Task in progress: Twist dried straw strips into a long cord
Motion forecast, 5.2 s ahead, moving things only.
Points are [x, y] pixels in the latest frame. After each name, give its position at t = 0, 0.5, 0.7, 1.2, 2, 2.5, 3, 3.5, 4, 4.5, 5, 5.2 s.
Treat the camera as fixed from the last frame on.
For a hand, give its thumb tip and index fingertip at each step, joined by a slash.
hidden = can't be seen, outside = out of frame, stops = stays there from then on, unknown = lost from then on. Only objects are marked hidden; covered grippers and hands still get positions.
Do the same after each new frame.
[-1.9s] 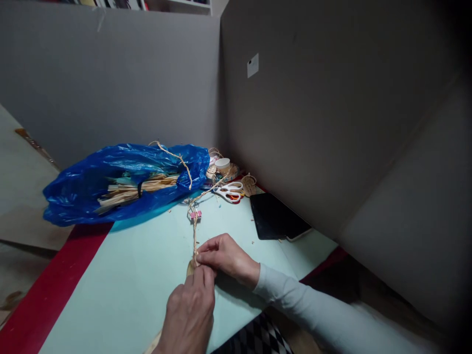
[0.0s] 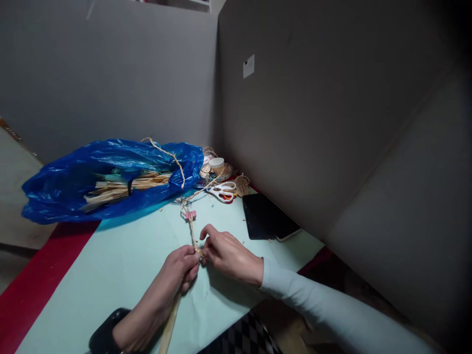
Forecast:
braided straw cord with loose strips: [198, 252] [196, 254] [194, 250] [186, 252] [189, 257] [188, 260] [188, 257] [193, 255] [194, 256] [188, 259] stops
left hand: [204, 251]/[199, 262] [201, 257]/[195, 263] [203, 258]/[197, 259] [195, 251]/[191, 260] [188, 257]/[189, 266] [188, 264]/[188, 281] [187, 292]/[200, 277] [200, 253]/[201, 255] [203, 256]/[196, 273] [198, 264]/[200, 263] [194, 263]/[189, 258] [194, 264]/[191, 263]
right hand: [206, 253]/[198, 245] [205, 260]/[204, 259] [202, 269]/[196, 265] [191, 247]/[197, 256] [191, 258]/[190, 269] [194, 260]/[191, 271] unknown

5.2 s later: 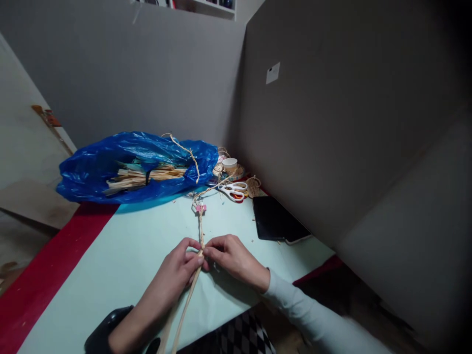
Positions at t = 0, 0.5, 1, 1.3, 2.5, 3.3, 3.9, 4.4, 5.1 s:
left hand: [206, 253]/[202, 252] [199, 269]/[208, 270] [203, 266]/[204, 259] [216, 247]/[212, 252] unknown
right hand: [207, 250]/[207, 265] [205, 251]/[218, 264] [207, 247]/[208, 260] [210, 252]/[203, 263] [200, 257]/[204, 265] [204, 258]/[204, 265] [204, 262]/[204, 264] [207, 258]/[205, 267] [209, 282]/[202, 274]

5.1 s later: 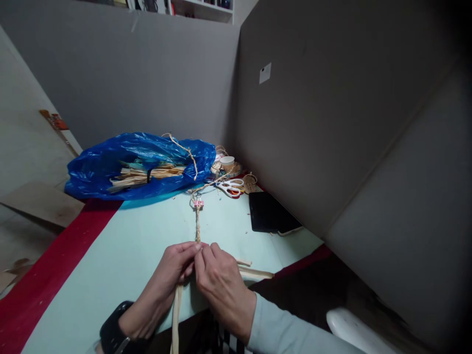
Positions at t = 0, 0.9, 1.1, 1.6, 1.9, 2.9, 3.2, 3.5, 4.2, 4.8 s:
left hand: [205, 245]/[202, 257] [194, 252]/[196, 260] [198, 268]/[204, 274] [198, 252]/[198, 258] [213, 243]/[209, 254] [205, 252]/[207, 250] [201, 249]/[199, 243] [203, 253]/[197, 250] [194, 291]/[208, 262] [210, 250]/[210, 252]
right hand: [204, 268]/[198, 261] [201, 248]/[202, 262] [201, 248]/[203, 263] [203, 250]/[201, 263] [205, 251]/[201, 265] [202, 260]/[202, 256] [197, 248]/[190, 251] [201, 252]/[202, 266] [198, 251]/[194, 261] [203, 253]/[197, 264]

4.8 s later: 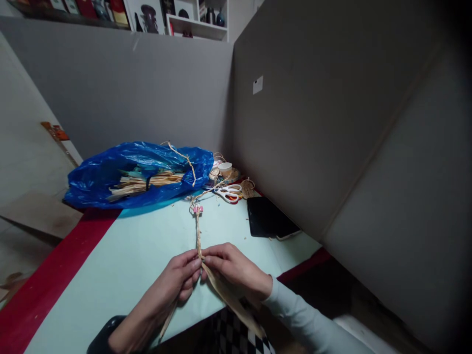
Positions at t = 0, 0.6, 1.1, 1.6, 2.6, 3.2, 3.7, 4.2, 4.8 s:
braided straw cord with loose strips: [200, 256] [197, 254] [194, 257] [195, 259] [203, 256] [201, 265] [196, 264] stops
left hand: [209, 256]/[209, 259] [201, 257]/[200, 275] [204, 261]/[204, 272] [199, 264]/[196, 263] [209, 258]/[208, 258] [205, 263]/[211, 265] [206, 266]/[211, 270] [200, 269]/[204, 255] [189, 278]/[192, 279]
right hand: [202, 259]/[197, 271] [209, 279]/[199, 274] [197, 258]/[194, 259] [195, 263]/[201, 283] [203, 262]/[198, 277] [216, 280]/[208, 281] [206, 261]/[202, 251] [194, 263]/[199, 275] [197, 265]/[199, 284]

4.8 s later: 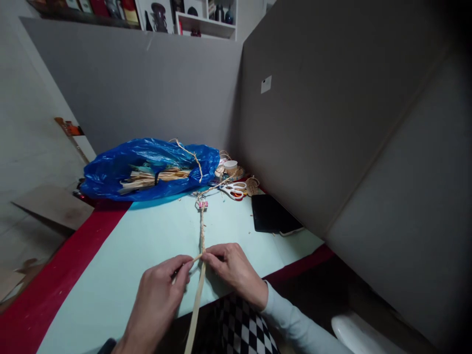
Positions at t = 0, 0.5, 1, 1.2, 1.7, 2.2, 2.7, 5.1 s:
left hand: [197, 265]/[199, 266] [206, 295]/[215, 276] [221, 252]/[219, 259] [217, 256]/[217, 265] [213, 257]/[215, 267] [213, 263]/[208, 265] [207, 274]/[213, 273] unknown
right hand: [204, 254]/[205, 271] [208, 257]/[206, 271] [212, 257]/[208, 274] [218, 260]/[217, 270] [211, 262]/[210, 259] [204, 255]/[209, 263] [206, 255]/[206, 263] [199, 199]/[202, 199]

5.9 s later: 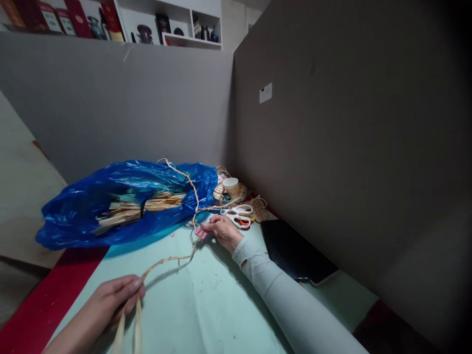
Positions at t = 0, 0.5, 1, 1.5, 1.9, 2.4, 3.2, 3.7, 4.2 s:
braided straw cord with loose strips: [153, 266] [156, 203] [185, 203] [191, 242] stops
left hand: [151, 283]/[143, 303] [144, 202]/[148, 205] [179, 199]/[177, 207] [196, 232]/[192, 245] [198, 233]/[195, 243] [198, 235]/[195, 244] [198, 234]/[197, 239] [197, 237]/[197, 243] [198, 239]/[199, 245]

